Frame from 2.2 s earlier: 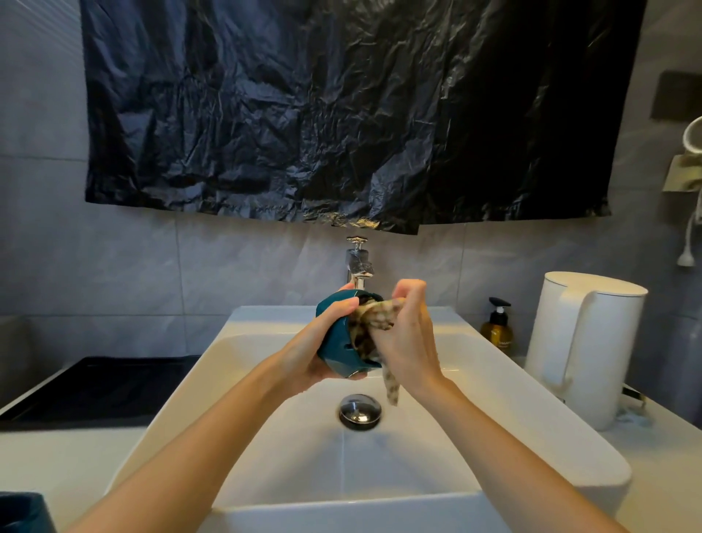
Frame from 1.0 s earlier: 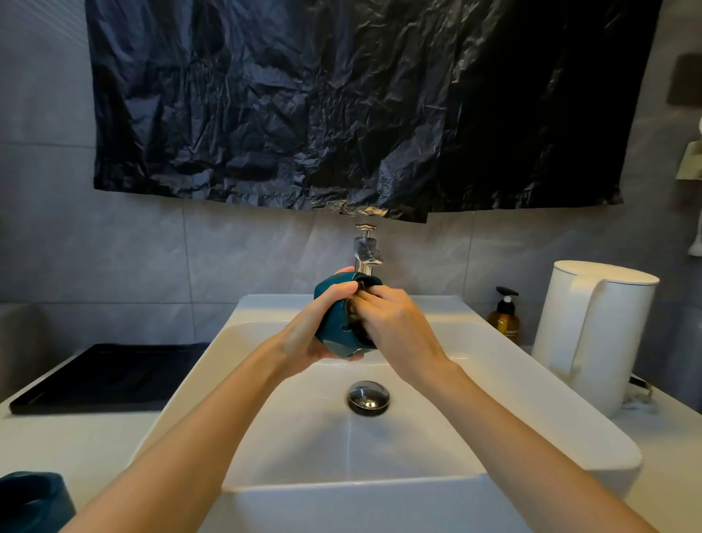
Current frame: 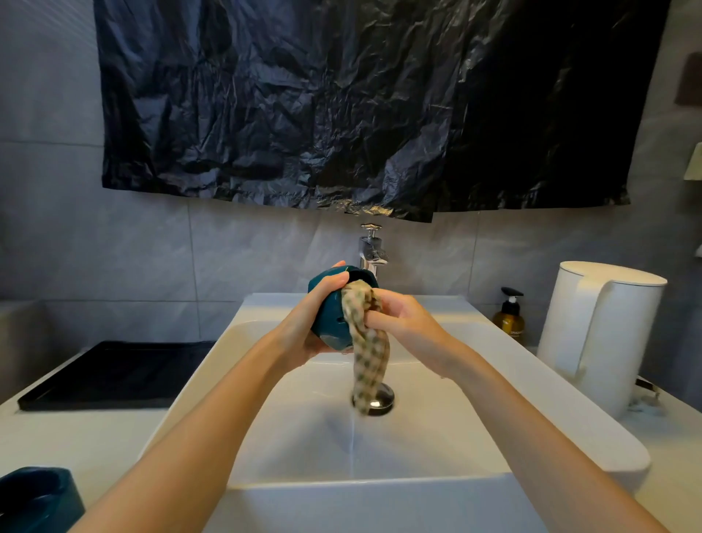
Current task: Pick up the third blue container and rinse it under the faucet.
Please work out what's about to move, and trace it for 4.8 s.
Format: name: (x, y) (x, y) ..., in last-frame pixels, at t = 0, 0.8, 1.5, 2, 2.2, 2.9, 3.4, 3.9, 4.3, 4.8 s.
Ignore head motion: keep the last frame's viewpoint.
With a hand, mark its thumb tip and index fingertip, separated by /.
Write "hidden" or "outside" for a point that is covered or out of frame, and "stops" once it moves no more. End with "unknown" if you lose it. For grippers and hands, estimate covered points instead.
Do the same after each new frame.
teal faceted ceramic container: (338, 309) (345, 321) (346, 318) (347, 310) (346, 321) (366, 321) (364, 323) (359, 315) (360, 345) (360, 322)
beige checkered cloth: (366, 341) (373, 347) (360, 374) (411, 302) (383, 309) (412, 355) (394, 357) (374, 365) (390, 369) (376, 370)
left hand: (352, 277)/(358, 267) (358, 284)/(375, 303) (359, 288)/(360, 274) (346, 280)/(358, 280) (362, 289)/(370, 306) (384, 304)/(380, 297) (358, 316)/(365, 289) (347, 304)/(352, 279) (360, 323)/(371, 299) (349, 309)/(359, 288)
right hand: (356, 318)/(344, 314) (355, 320)/(342, 323) (362, 333)/(354, 343) (419, 269)/(415, 261) (373, 299)/(379, 266) (397, 295)/(406, 297) (388, 312)/(394, 302) (375, 323)/(383, 320) (382, 309)/(388, 310) (383, 331)/(389, 333)

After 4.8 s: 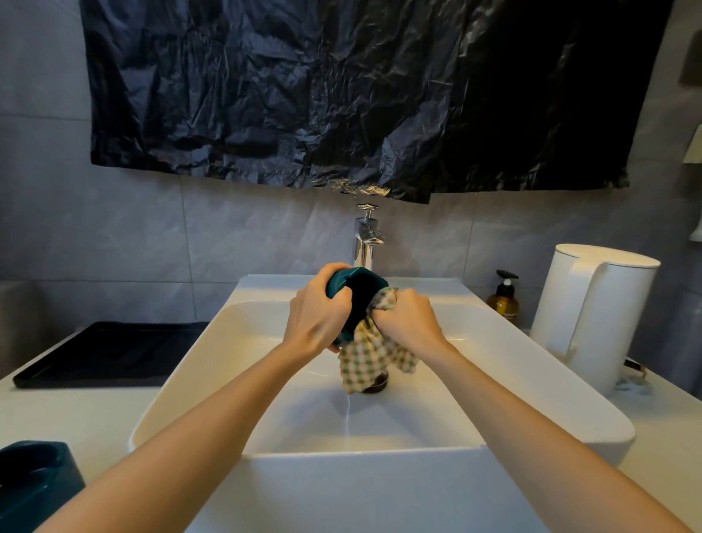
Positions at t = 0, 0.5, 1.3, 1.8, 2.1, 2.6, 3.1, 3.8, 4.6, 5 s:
teal faceted ceramic container: (355, 301) (353, 314) (366, 291) (358, 330) (353, 317) (354, 337) (353, 321) (371, 288) (357, 314) (359, 341)
beige checkered cloth: (371, 349) (377, 341) (377, 341) (391, 349) (379, 346) (391, 356) (378, 365) (378, 342) (379, 354) (393, 358)
left hand: (344, 288)/(354, 268) (347, 297)/(363, 278) (374, 295)/(356, 251) (363, 313)/(382, 289) (350, 295)/(368, 277) (360, 311)/(379, 297) (352, 301)/(372, 286) (363, 298)/(370, 264) (350, 302)/(368, 283) (362, 318)/(382, 298)
right hand: (379, 310)/(384, 313) (383, 293)/(388, 296) (396, 304)/(397, 315) (391, 305)/(387, 301) (381, 296)/(381, 310) (385, 308)/(385, 305) (382, 319)/(388, 329) (393, 309)/(393, 316) (384, 316)/(387, 327) (388, 311)/(387, 305)

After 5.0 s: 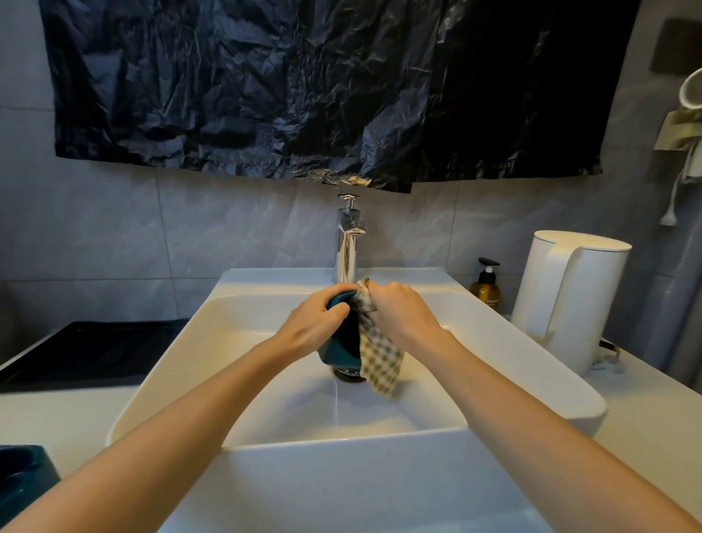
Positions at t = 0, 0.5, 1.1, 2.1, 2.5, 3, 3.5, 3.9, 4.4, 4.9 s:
teal faceted ceramic container: (342, 331) (337, 310) (354, 276) (336, 309) (327, 265) (343, 289) (367, 268) (357, 263) (334, 286) (330, 308)
beige checkered cloth: (377, 347) (359, 353) (363, 326) (371, 332) (384, 293) (376, 331) (399, 306) (381, 270) (375, 322) (350, 300)
left hand: (345, 308)/(365, 288) (331, 295)/(354, 278) (359, 291)/(343, 253) (339, 292)/(346, 289) (310, 262)/(320, 255) (330, 275)/(338, 255) (350, 258)/(344, 266) (339, 252)/(354, 260) (332, 265)/(338, 266) (336, 278)/(340, 284)
right hand: (372, 301)/(371, 294) (360, 320)/(367, 318) (388, 291)/(389, 299) (376, 288)/(379, 293) (397, 250)/(386, 263) (361, 285)/(373, 291) (384, 261)/(404, 252) (360, 279)/(388, 259) (342, 304)/(377, 257) (334, 298)/(330, 254)

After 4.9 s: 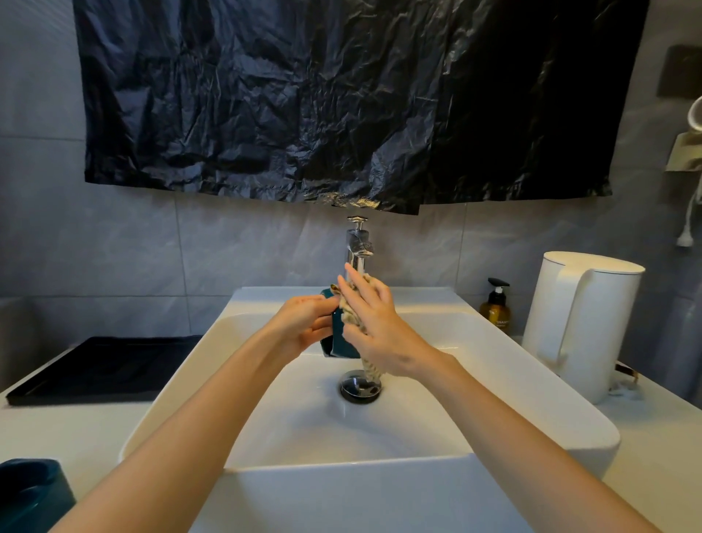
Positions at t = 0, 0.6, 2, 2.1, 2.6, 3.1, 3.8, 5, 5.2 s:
teal faceted ceramic container: (338, 329) (322, 304) (361, 337) (359, 334) (381, 315) (379, 313) (359, 339) (382, 312) (380, 302)
beige checkered cloth: (358, 321) (330, 313) (357, 304) (386, 345) (403, 358) (403, 351) (390, 353) (404, 350) (394, 351)
left hand: (344, 300)/(348, 305) (318, 287)/(321, 289) (365, 313)/(374, 307) (365, 311)/(373, 304) (375, 313)/(385, 308) (366, 289)/(381, 298) (368, 316)/(375, 320) (377, 307)/(385, 305) (372, 305)/(385, 297)
right hand: (341, 319)/(338, 275) (339, 328)/(320, 302) (369, 299)/(346, 300) (366, 292)/(345, 295) (391, 265)/(366, 289) (367, 282)/(378, 272) (359, 292)/(337, 287) (399, 263)/(368, 288) (390, 260)/(354, 293)

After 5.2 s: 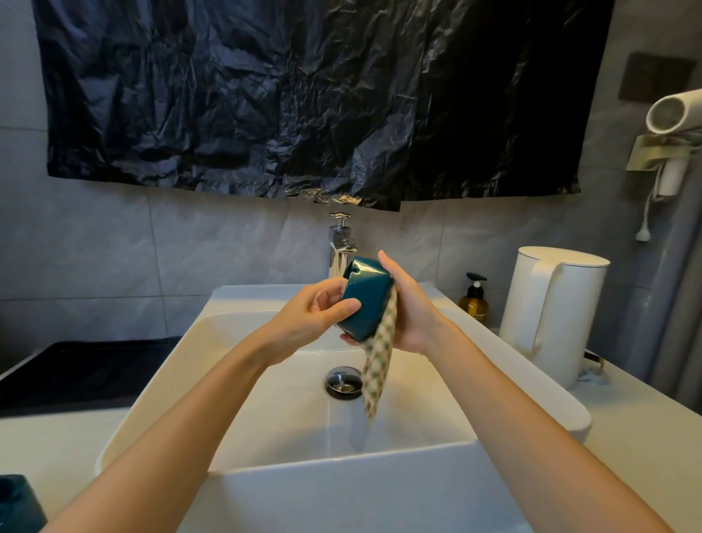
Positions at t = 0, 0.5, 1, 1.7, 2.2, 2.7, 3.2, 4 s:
teal faceted ceramic container: (365, 298) (355, 305) (352, 333) (368, 322) (367, 308) (349, 305) (358, 331) (372, 310)
beige checkered cloth: (380, 346) (384, 340) (394, 353) (390, 357) (386, 360) (376, 353) (387, 361) (392, 361)
left hand: (357, 301)/(369, 293) (355, 305)/(364, 292) (361, 333)/(361, 322) (367, 332)/(372, 315) (364, 330)/(372, 309) (352, 307)/(358, 294) (365, 329)/(370, 315) (370, 330)/(377, 304)
right hand: (374, 256)/(339, 289) (346, 277)/(354, 255) (351, 278)/(329, 281) (372, 277)/(362, 296) (364, 271)/(344, 300) (353, 267)/(346, 255) (355, 283)/(336, 282) (373, 262)/(347, 292)

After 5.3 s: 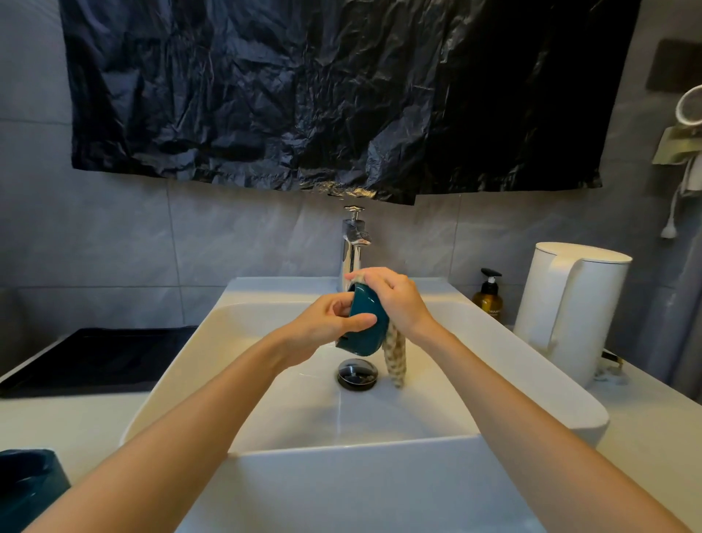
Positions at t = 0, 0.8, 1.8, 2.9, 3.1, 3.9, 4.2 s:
teal faceted ceramic container: (365, 320) (365, 317) (375, 300) (365, 297) (347, 291) (326, 290) (323, 288)
beige checkered cloth: (395, 349) (392, 353) (386, 368) (396, 329) (397, 302) (361, 317) (358, 323)
left hand: (377, 316)/(381, 310) (377, 315)/(382, 309) (378, 317)/(389, 299) (357, 279)/(370, 286) (336, 266)/(352, 269) (325, 258)/(341, 263) (321, 256)/(335, 265)
right hand: (367, 270)/(345, 276) (369, 269)/(348, 274) (374, 258)/(348, 292) (407, 253)/(397, 260) (389, 245)/(401, 251) (348, 270)/(338, 249) (341, 278)/(324, 263)

